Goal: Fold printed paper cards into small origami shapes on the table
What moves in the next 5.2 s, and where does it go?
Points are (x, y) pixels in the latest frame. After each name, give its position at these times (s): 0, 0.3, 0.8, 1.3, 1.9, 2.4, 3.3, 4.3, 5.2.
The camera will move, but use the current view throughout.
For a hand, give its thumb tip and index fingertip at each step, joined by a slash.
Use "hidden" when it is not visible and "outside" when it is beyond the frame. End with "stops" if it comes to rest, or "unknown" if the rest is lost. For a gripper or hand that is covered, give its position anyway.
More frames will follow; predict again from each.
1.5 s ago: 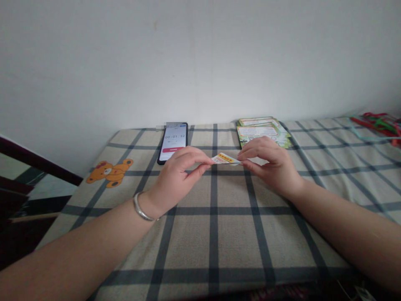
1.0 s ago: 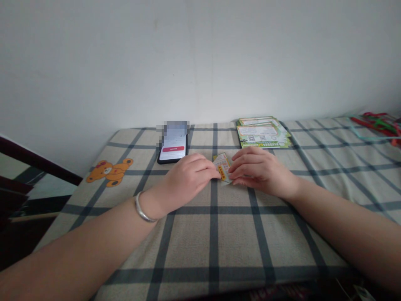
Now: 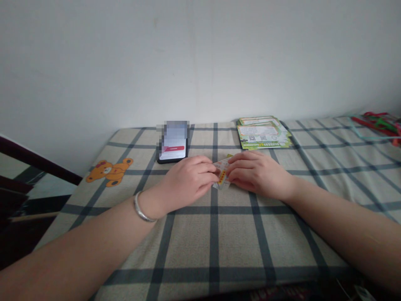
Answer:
left hand: (214, 181)/(219, 181) (219, 190)/(220, 181) (218, 191)/(221, 180) (218, 182)/(219, 176) (218, 175)/(218, 176) (214, 175)/(222, 170) (213, 182)/(224, 177) (211, 186)/(225, 177) (208, 182)/(219, 180)
right hand: (232, 182)/(227, 181) (230, 183)/(228, 179) (236, 176)/(234, 177) (230, 179)/(234, 181) (228, 174)/(229, 176) (230, 170)/(231, 173) (229, 169)/(230, 171) (239, 176)/(231, 178) (250, 170)/(244, 174)

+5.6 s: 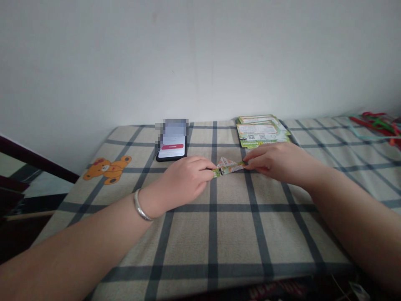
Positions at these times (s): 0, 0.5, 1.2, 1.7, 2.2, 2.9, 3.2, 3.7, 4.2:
small folded printed paper: (226, 167) (226, 167) (221, 171) stops
left hand: (205, 177)/(214, 181) (205, 177)/(217, 175) (212, 178)/(222, 166) (213, 181)/(219, 178) (214, 186)/(213, 184) (216, 178)/(211, 178) (219, 174)/(211, 176) (218, 173)/(210, 177) (215, 176)/(217, 175)
right hand: (255, 166)/(246, 171) (245, 168)/(244, 164) (233, 174)/(233, 169) (239, 175)/(235, 178) (240, 176)/(238, 176) (232, 171)/(234, 173) (230, 169)/(232, 170) (227, 170)/(233, 172) (232, 167)/(237, 171)

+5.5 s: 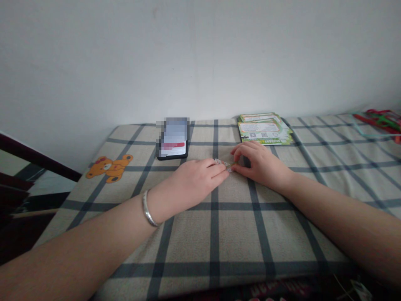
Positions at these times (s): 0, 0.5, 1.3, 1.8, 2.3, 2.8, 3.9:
left hand: (217, 180)/(230, 173) (217, 180)/(229, 173) (200, 180)/(214, 183) (207, 181)/(225, 175) (202, 177)/(216, 180) (202, 175)/(213, 174) (213, 172)/(210, 175)
right hand: (233, 166)/(236, 163) (237, 173)/(234, 174) (248, 169)/(243, 175) (245, 169)/(232, 170) (241, 178)/(225, 176) (237, 174)/(228, 171) (228, 168)/(232, 169)

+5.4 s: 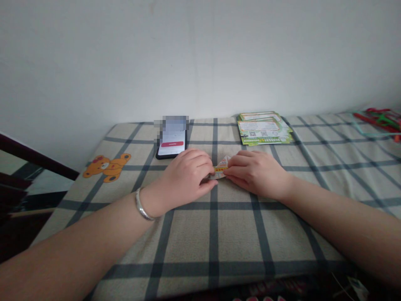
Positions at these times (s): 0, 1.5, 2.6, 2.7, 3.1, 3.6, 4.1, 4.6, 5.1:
left hand: (217, 182)/(213, 176) (216, 172)/(217, 173) (218, 179)/(219, 169) (218, 180)/(219, 164) (217, 177)/(220, 164) (216, 170)/(219, 162) (217, 172)/(220, 164) stops
right hand: (228, 176)/(228, 176) (238, 171)/(241, 166) (230, 175)/(231, 172) (230, 173)/(233, 172) (231, 171)/(232, 171) (234, 163)/(233, 162) (234, 162)/(232, 165) (235, 162)/(236, 165) (233, 167)/(231, 166)

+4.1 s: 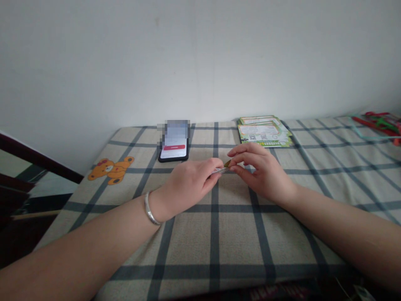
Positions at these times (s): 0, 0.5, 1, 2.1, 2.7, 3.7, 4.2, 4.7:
left hand: (218, 175)/(220, 168) (219, 174)/(220, 171) (216, 173)/(219, 170) (220, 175)/(219, 173) (219, 175)/(217, 173) (213, 171)/(217, 159) (210, 171)/(215, 153) (211, 170)/(216, 164)
right hand: (233, 167)/(232, 169) (234, 167)/(235, 169) (233, 171)/(231, 170) (230, 172)/(229, 172) (233, 169)/(233, 169) (237, 162)/(234, 163) (237, 159)/(235, 158) (235, 163)/(236, 154)

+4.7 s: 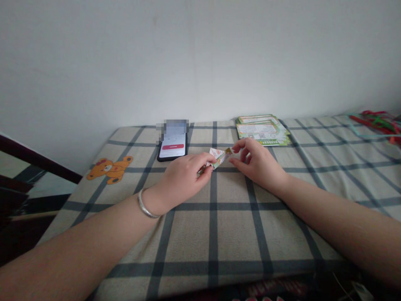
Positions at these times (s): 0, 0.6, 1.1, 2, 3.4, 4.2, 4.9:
left hand: (209, 167)/(214, 162) (210, 168)/(220, 163) (213, 170)/(223, 160) (212, 165)/(215, 162) (214, 171)/(217, 171) (214, 170)/(216, 176) (216, 173)/(220, 176)
right hand: (232, 161)/(234, 152) (222, 178)/(225, 169) (223, 176)/(223, 166) (234, 161)/(231, 163) (231, 163)/(231, 165) (232, 163)/(228, 164) (228, 167)/(226, 167)

